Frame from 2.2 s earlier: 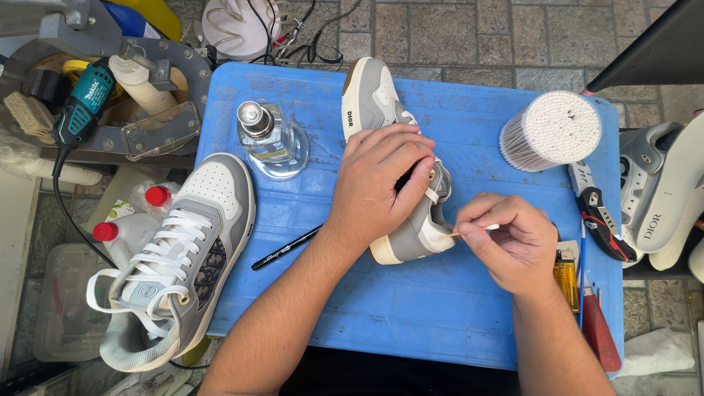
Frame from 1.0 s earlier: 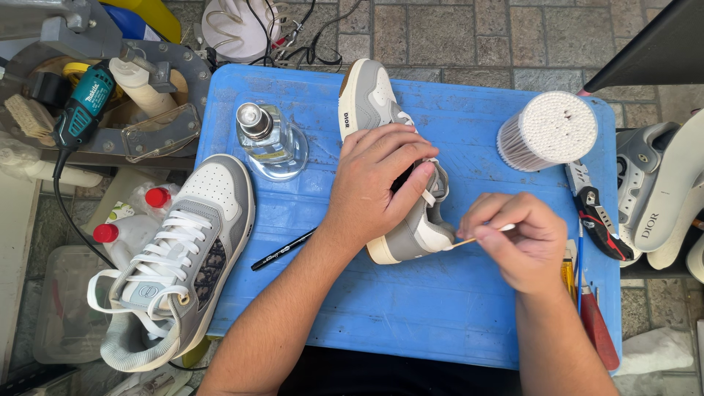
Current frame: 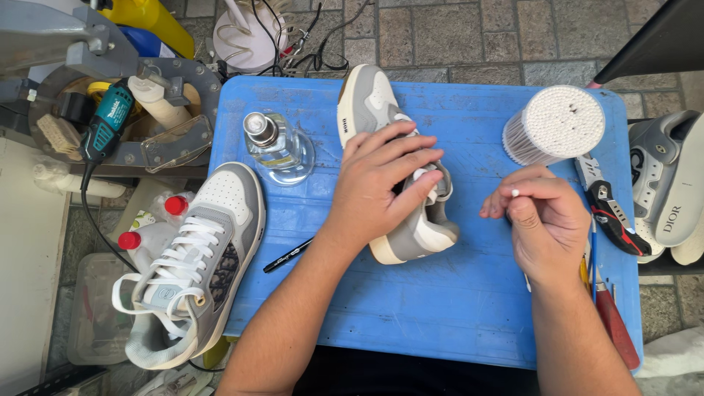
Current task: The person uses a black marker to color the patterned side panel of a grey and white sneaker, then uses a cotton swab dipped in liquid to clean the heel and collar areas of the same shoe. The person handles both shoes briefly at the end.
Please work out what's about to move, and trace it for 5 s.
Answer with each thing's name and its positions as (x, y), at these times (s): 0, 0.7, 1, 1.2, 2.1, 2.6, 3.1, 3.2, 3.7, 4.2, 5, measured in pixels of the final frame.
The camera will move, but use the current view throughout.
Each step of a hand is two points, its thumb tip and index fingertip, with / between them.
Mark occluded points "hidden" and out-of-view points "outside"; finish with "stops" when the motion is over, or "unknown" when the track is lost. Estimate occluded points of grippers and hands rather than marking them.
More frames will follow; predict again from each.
grey and white sneaker: (394, 167) (421, 239) (421, 237) (420, 238) (386, 172) stops
cotton swab: (516, 195) (276, 119) (277, 114) (282, 114) (388, 141) (477, 231) (469, 232) (468, 230) (469, 230) (471, 232) (463, 228)
left hand: (437, 180)/(437, 156) (445, 196)/(436, 156) (445, 192)/(436, 162) (445, 195)/(436, 162) (434, 194)/(429, 160) stops
right hand: (515, 202)/(513, 195) (285, 125)/(287, 113) (278, 116)/(287, 107) (281, 115)/(292, 106) (410, 149)/(406, 140) (478, 238)/(475, 231) (469, 239)/(467, 230) (468, 238)/(466, 229) (469, 238)/(467, 228) (472, 238)/(470, 229) (465, 235)/(464, 226)

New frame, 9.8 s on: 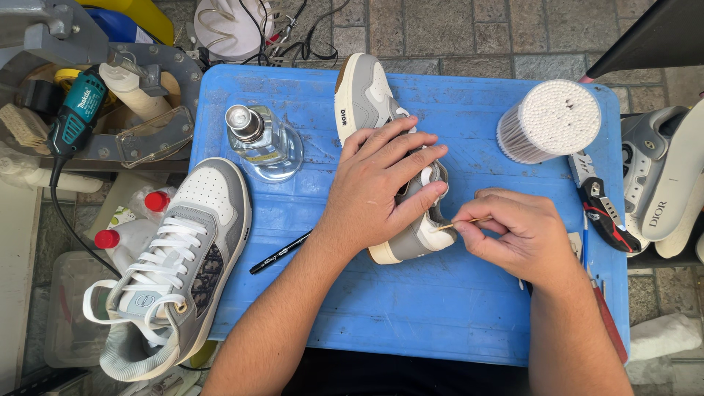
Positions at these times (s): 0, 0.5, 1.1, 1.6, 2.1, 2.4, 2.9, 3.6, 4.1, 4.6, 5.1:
right hand: (463, 230)/(463, 219) (464, 230)/(465, 220) (460, 232)/(459, 223) (459, 235)/(458, 226) (460, 230)/(461, 221) (462, 230)/(461, 221) (460, 228)/(462, 219) (463, 226)/(467, 217) (463, 236)/(465, 229) (458, 240)/(460, 234) (462, 236)/(463, 228)

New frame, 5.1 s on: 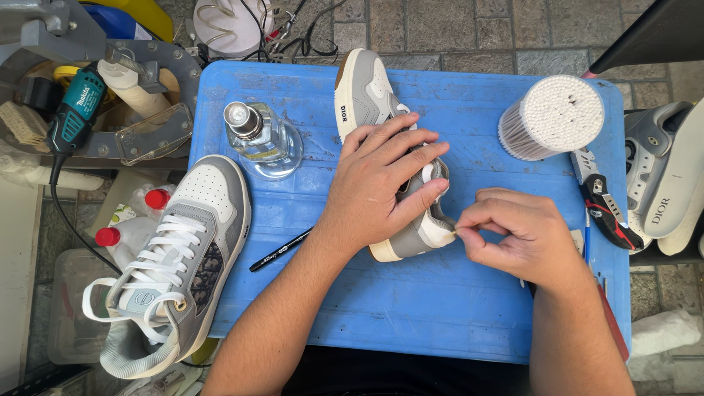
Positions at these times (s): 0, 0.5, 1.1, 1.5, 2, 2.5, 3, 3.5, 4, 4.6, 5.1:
grey and white sneaker: (391, 158) (389, 160) (383, 163) (386, 166) (409, 158) (423, 149) stops
cotton swab: (460, 229) (474, 233) (508, 198) (506, 196) (461, 225) (482, 206) (476, 205) (484, 203) stops
left hand: (445, 189)/(445, 149) (439, 188)/(427, 162) (436, 210)/(420, 198) (429, 203)/(408, 200) (398, 159)/(410, 182) (421, 157)/(431, 173) (419, 163)/(433, 174) (424, 160)/(435, 174) stops
right hand: (465, 232)/(466, 224) (475, 234)/(477, 226) (514, 206)/(511, 196) (514, 211)/(516, 198) (467, 230)/(482, 230) (482, 214)/(498, 216) (478, 212)/(496, 218) (480, 208)/(496, 215) stops

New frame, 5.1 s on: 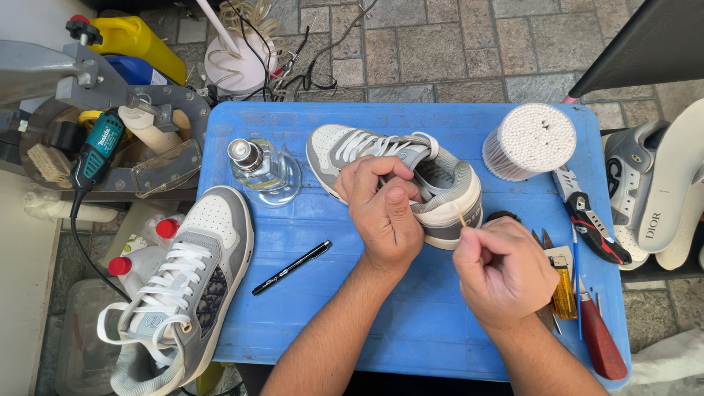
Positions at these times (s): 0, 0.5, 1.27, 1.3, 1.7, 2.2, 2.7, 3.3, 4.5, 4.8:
cotton swab: (462, 221) (463, 222) (466, 221) (466, 221) (487, 220) (463, 226) (464, 226) (468, 222) (453, 230) (453, 231)
right hand: (462, 226)/(473, 235) (462, 227)/(474, 236) (464, 226)/(477, 236) (462, 227)/(476, 237) (489, 228)/(498, 233) (471, 229)/(483, 236) (469, 231)/(483, 238) (466, 231)/(480, 237) (452, 234)/(469, 246) (456, 234)/(470, 245)

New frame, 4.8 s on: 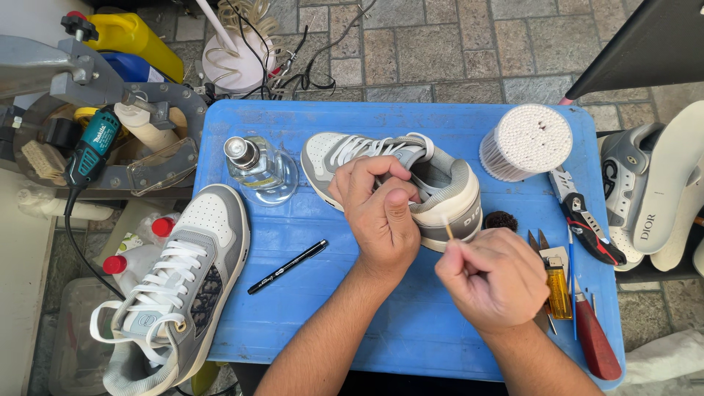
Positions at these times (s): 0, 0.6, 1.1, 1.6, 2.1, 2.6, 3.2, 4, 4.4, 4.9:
grey and white sneaker: (396, 179) (388, 191) (362, 199) (350, 190) (356, 186) (360, 184) stops
cotton swab: (449, 231) (517, 211) (480, 205) (475, 184) (460, 242) (454, 237) (450, 230) (449, 229) (446, 233) (443, 233)
left hand: (403, 186)/(415, 200) (424, 192)/(416, 201) (420, 220)/(403, 218) (421, 223)/(398, 214) (410, 188)/(397, 181) (414, 186)/(402, 180) stops
right hand: (452, 235)/(465, 246) (536, 220)/(523, 222) (496, 208)/(485, 211) (486, 190)/(479, 197) (454, 239)/(469, 236) (439, 241)/(453, 233) (435, 233)/(450, 227) (437, 231)/(452, 228) (430, 236)/(445, 231) (427, 234)/(444, 229)

